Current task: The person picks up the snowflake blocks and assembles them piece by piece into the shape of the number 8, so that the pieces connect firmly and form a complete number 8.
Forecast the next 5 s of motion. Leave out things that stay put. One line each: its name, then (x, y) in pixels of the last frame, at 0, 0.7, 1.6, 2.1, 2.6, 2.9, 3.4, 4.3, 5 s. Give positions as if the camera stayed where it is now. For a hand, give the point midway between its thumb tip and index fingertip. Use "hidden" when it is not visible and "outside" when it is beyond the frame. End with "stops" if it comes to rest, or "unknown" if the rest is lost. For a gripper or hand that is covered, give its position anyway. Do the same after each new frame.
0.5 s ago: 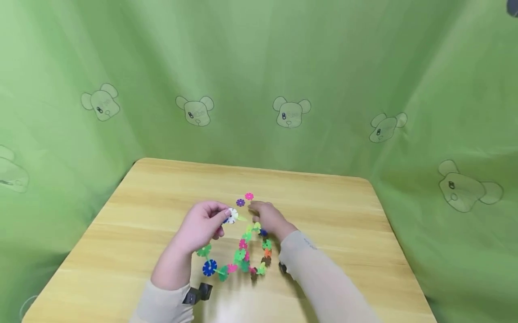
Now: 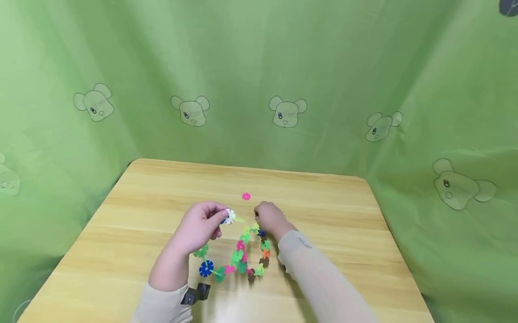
multicolored snowflake block chain: (234, 249) (236, 247) (242, 244) (242, 245) (242, 246) (245, 245) (240, 248) (234, 246) (239, 248)
purple snowflake block: (250, 207) (270, 212) (254, 215) (255, 217) (255, 218) (258, 217) (251, 219) (239, 215) (241, 215)
pink snowflake block: (246, 196) (246, 196) (246, 196) (246, 196) (246, 196) (246, 196) (246, 196) (269, 211) (252, 217)
left hand: (242, 213) (248, 218) (254, 215) (254, 216) (255, 217) (258, 216) (252, 219) (247, 216) (248, 212)
right hand: (268, 215) (281, 210) (268, 210) (269, 212) (267, 211) (269, 209) (277, 199) (282, 212) (266, 218)

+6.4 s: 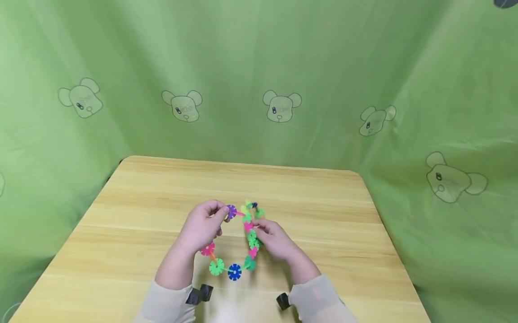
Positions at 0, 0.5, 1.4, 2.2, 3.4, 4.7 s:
multicolored snowflake block chain: (240, 240) (246, 233) (247, 230) (248, 228) (247, 231) (247, 233)
left hand: (243, 212) (246, 216) (246, 215) (245, 216) (249, 218) (254, 220)
right hand: (265, 226) (269, 216) (267, 220) stops

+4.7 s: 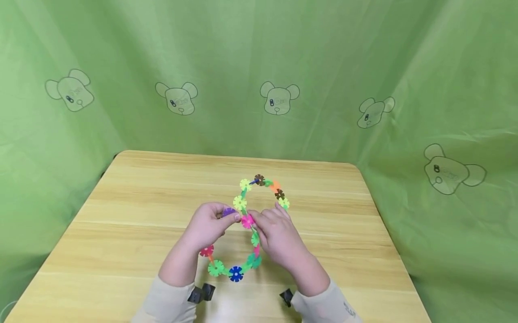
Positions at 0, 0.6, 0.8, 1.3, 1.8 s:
multicolored snowflake block chain: (246, 228) (248, 228) (253, 228) (256, 217) (250, 221)
purple snowflake block: (229, 212) (235, 213) (242, 213) (262, 195) (261, 209)
pink snowflake block: (241, 217) (245, 220) (248, 220) (263, 205) (257, 216)
left hand: (253, 215) (256, 215) (249, 205) (241, 202) (240, 192)
right hand: (263, 217) (264, 226) (268, 227) (277, 218) (265, 242)

